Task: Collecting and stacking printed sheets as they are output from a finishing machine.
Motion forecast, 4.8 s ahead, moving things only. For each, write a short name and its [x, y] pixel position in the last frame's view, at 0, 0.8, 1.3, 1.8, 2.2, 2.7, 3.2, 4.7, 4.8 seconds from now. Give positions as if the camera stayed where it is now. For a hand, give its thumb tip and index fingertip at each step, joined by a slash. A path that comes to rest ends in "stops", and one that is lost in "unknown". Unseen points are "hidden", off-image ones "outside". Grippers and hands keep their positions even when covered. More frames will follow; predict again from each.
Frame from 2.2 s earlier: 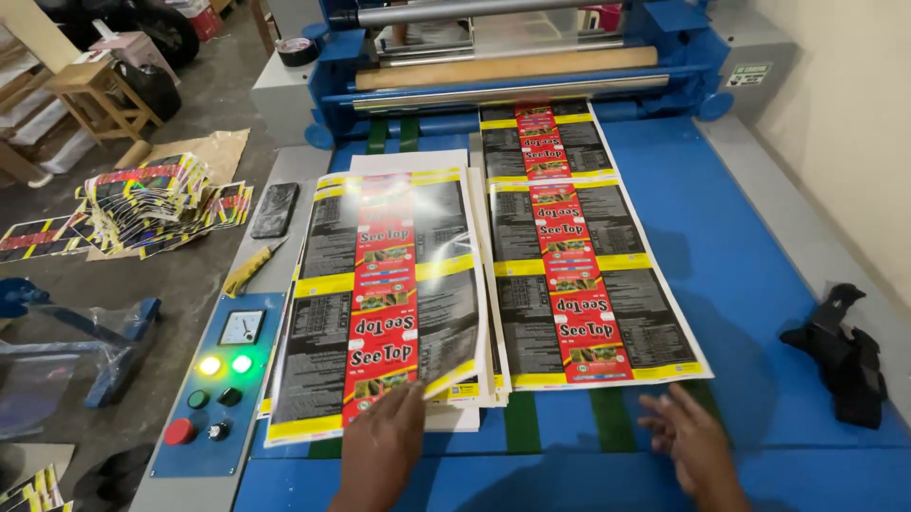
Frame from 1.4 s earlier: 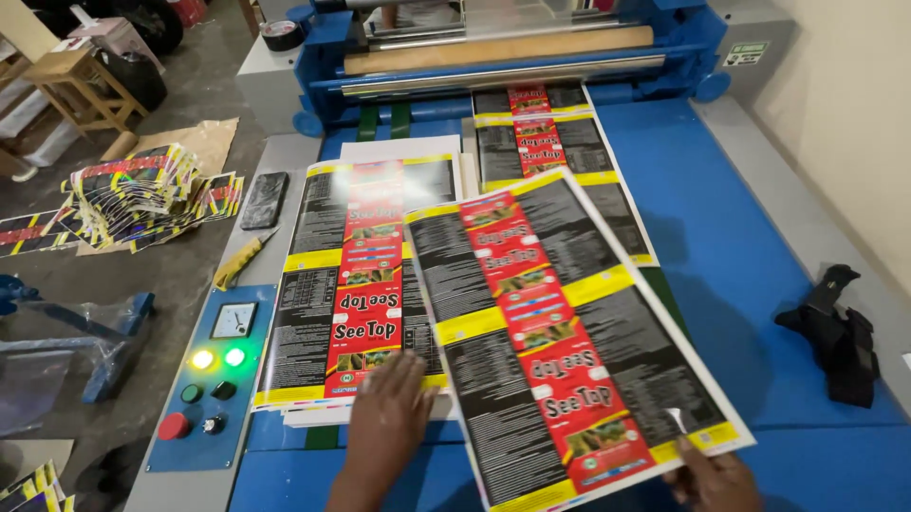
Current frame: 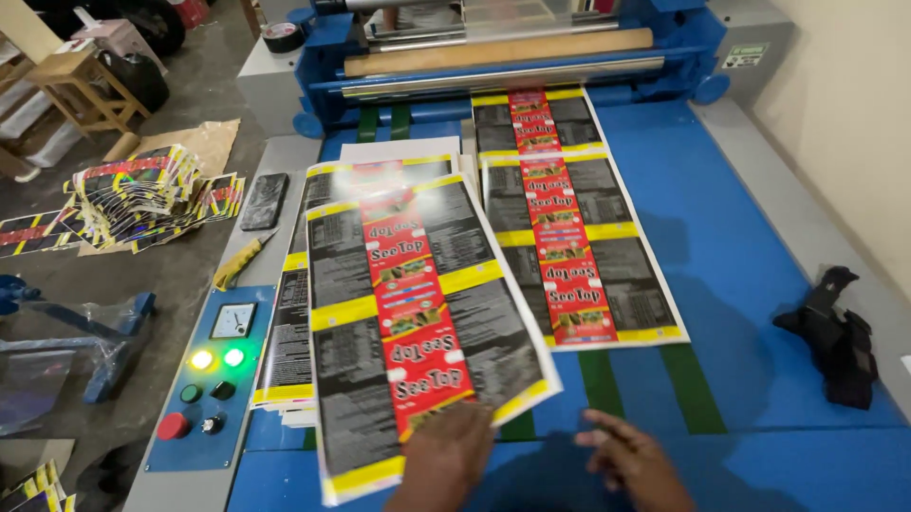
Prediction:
printed See Top sheet: [413, 310] [585, 319] [589, 323] [536, 127] stops
printed See Top sheet: [289, 334] [289, 334] [380, 271] [384, 280] [447, 321] [537, 314] [599, 322] [543, 158] [543, 158]
printed See Top sheet: hidden hidden hidden hidden [310, 292] [310, 292] [372, 257] [544, 320] [573, 321]
left hand: [491, 434]/[486, 411] [416, 409]/[396, 360] [400, 385]/[396, 369] [417, 396]/[414, 376] [544, 455]/[538, 429] [417, 390]/[391, 353] [393, 379]/[389, 365] [428, 392]/[418, 364] [427, 401]/[405, 361]
right hand: [606, 433]/[598, 413] [715, 458]/[706, 457] [692, 460]/[690, 449] [661, 385]/[653, 372] [572, 445]/[555, 430] [687, 441]/[680, 439] [722, 467]/[716, 451] [685, 451]/[675, 455] [700, 459]/[690, 458]

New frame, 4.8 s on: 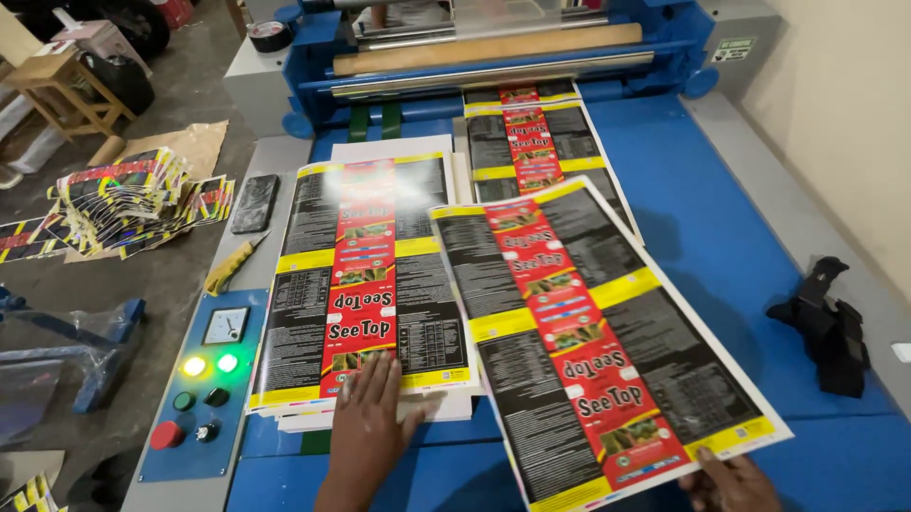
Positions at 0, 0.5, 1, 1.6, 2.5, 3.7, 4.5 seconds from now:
printed See Top sheet: [567, 316] [585, 322] [557, 253] [535, 117] [535, 117] [535, 117] hidden
printed See Top sheet: [364, 262] [367, 266] [368, 271] [439, 315] [586, 323] [536, 111] [536, 111]
printed See Top sheet: hidden hidden hidden [297, 295] [365, 266] [476, 328] [583, 321]
printed See Top sheet: hidden hidden hidden hidden hidden [314, 275] [367, 264]
left hand: [421, 401]/[398, 361] [397, 388]/[393, 369] [404, 389]/[400, 371] [549, 459]/[541, 427] [392, 391]/[390, 374] [499, 429]/[487, 397] [394, 385]/[393, 370]
right hand: [695, 450]/[686, 449] [697, 464]/[695, 450] [643, 357]/[635, 354] [574, 424]/[565, 422] [712, 462]/[705, 446] [605, 428]/[597, 434] [696, 454]/[688, 444]

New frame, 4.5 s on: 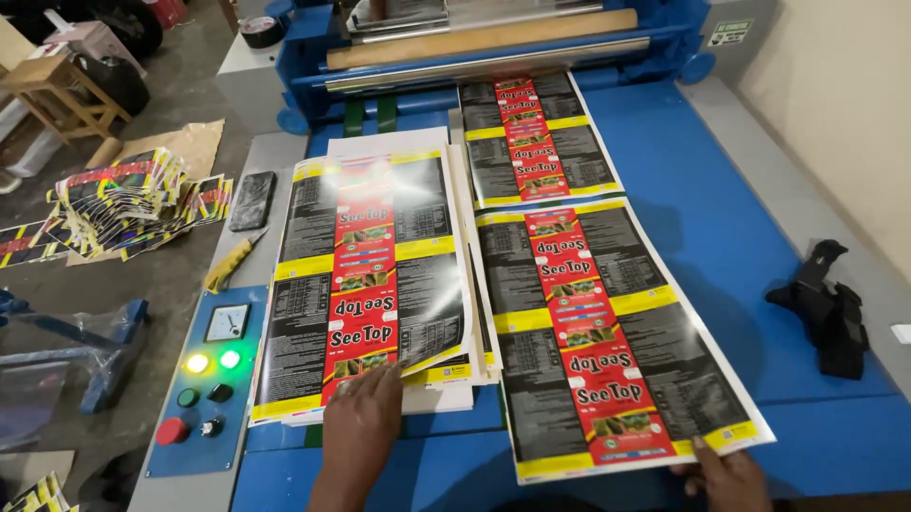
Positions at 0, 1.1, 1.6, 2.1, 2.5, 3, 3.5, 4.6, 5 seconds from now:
printed See Top sheet: [582, 316] [520, 119] [520, 119] [520, 119] [520, 119] [520, 119] [520, 119] hidden hidden
printed See Top sheet: [364, 265] [449, 311] [579, 313] [580, 311] [560, 256] [522, 127] stops
printed See Top sheet: hidden [301, 288] [301, 288] [364, 273] [364, 269] [443, 310] [570, 308] [554, 232] [554, 232]
printed See Top sheet: hidden hidden hidden hidden hidden [295, 297] [295, 297] [369, 279] [440, 317]
left hand: [395, 384]/[394, 369] [525, 437]/[513, 409] [418, 416]/[397, 376] [392, 391]/[391, 371] [400, 391]/[399, 368] [548, 450]/[538, 420] [437, 410]/[412, 365] [422, 400]/[420, 381] [562, 459]/[549, 426]
right hand: [699, 444]/[690, 434] [596, 416]/[586, 423] [721, 460]/[715, 451] [690, 444]/[685, 435] [655, 367]/[649, 357] [568, 428]/[552, 418] [710, 445]/[703, 435] [652, 385]/[653, 367] [577, 425]/[570, 416]

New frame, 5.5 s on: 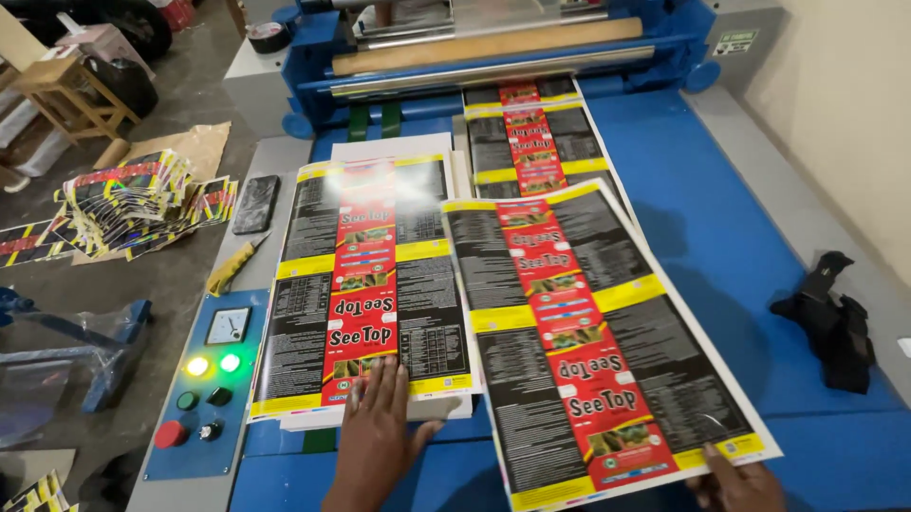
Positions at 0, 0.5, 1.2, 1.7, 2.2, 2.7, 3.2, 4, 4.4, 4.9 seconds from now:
printed See Top sheet: [568, 316] [587, 328] [527, 124] [527, 124] [527, 124] [527, 124] [527, 124] [527, 124] hidden hidden
printed See Top sheet: [364, 265] [368, 279] [374, 277] [477, 309] [591, 318] [574, 298] [540, 141] stops
printed See Top sheet: hidden hidden hidden [343, 272] [343, 272] [369, 259] [371, 285] [562, 309] [600, 330] [574, 275]
left hand: [430, 416]/[403, 371] [404, 407]/[401, 388] [420, 407]/[420, 384] [517, 445]/[503, 405] [404, 416]/[397, 386] [402, 403]/[400, 382] [436, 415]/[433, 393] [435, 427]/[403, 379] [395, 407]/[393, 385] [413, 399]/[412, 379]
right hand: [706, 451]/[699, 454] [711, 473]/[707, 458] [640, 399]/[635, 381] [615, 423]/[604, 421] [728, 465]/[721, 452] [687, 426]/[679, 426] [643, 403]/[638, 386] [703, 444]/[692, 437] [732, 476]/[721, 460] [669, 385]/[662, 382]

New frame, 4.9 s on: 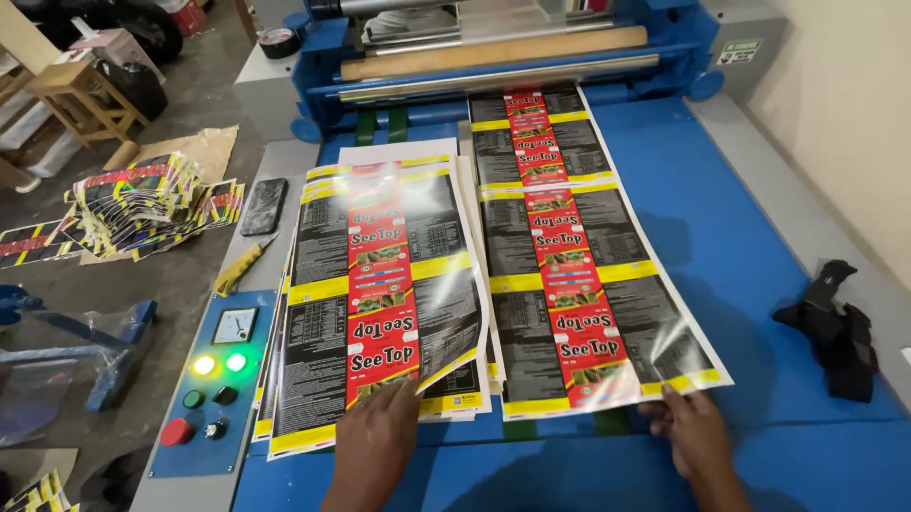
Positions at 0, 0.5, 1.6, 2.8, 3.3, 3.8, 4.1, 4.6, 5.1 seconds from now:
printed See Top sheet: [571, 280] [512, 133] [512, 133] [512, 133] hidden hidden hidden hidden hidden
printed See Top sheet: [380, 284] [424, 311] [599, 340] [520, 142] stops
printed See Top sheet: hidden [295, 325] [370, 291] [442, 322] [537, 322] [579, 322] [571, 276] [538, 148] [538, 148]
printed See Top sheet: hidden hidden hidden [346, 295] [350, 293] [362, 291] [365, 285] [423, 302] [529, 322]
left hand: [411, 401]/[410, 381] [517, 438]/[513, 418] [400, 418]/[400, 395] [578, 448]/[565, 409] [412, 425]/[403, 396] [403, 428]/[400, 414] [385, 414]/[383, 395] [510, 429]/[506, 407] [439, 441]/[422, 397]
right hand: [667, 392]/[660, 389] [581, 436]/[571, 414] [729, 486]/[722, 470] unknown

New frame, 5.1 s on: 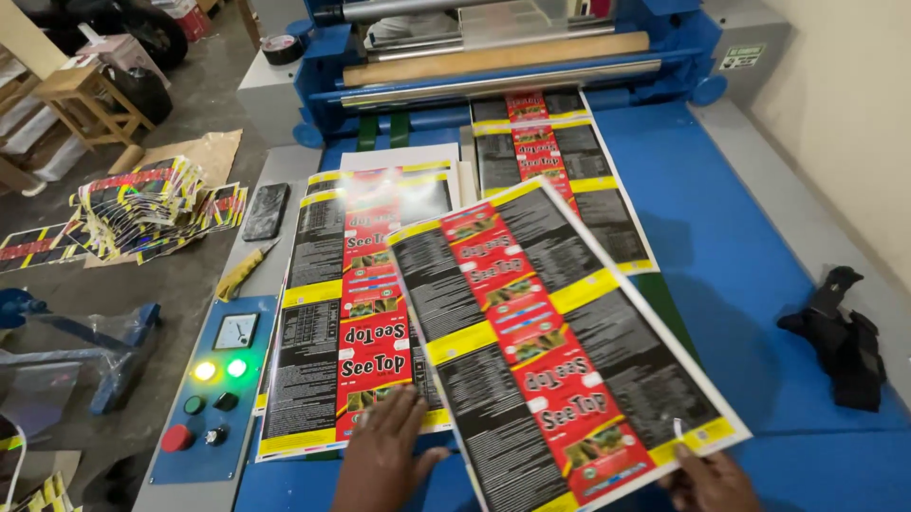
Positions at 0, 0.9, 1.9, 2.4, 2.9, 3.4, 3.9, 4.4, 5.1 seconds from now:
printed See Top sheet: [530, 324] [579, 303] [529, 127] [529, 127] [529, 127] [529, 127] [529, 127] hidden hidden
printed See Top sheet: [367, 290] [373, 283] [419, 316] [513, 321] [581, 325] [560, 226] stops
printed See Top sheet: hidden hidden [333, 298] [373, 285] [373, 292] [378, 294] [451, 308] [590, 327] [571, 275]
printed See Top sheet: hidden hidden hidden hidden hidden hidden [314, 284] [314, 284] [368, 275]
left hand: [440, 442]/[423, 398] [407, 430]/[402, 409] [554, 443]/[540, 412] [411, 427]/[409, 395] [394, 409]/[392, 391] [403, 411]/[401, 388] [532, 458]/[522, 420] [423, 432]/[397, 386] [404, 417]/[393, 388]
right hand: [678, 452]/[669, 453] [688, 426]/[680, 424] unknown

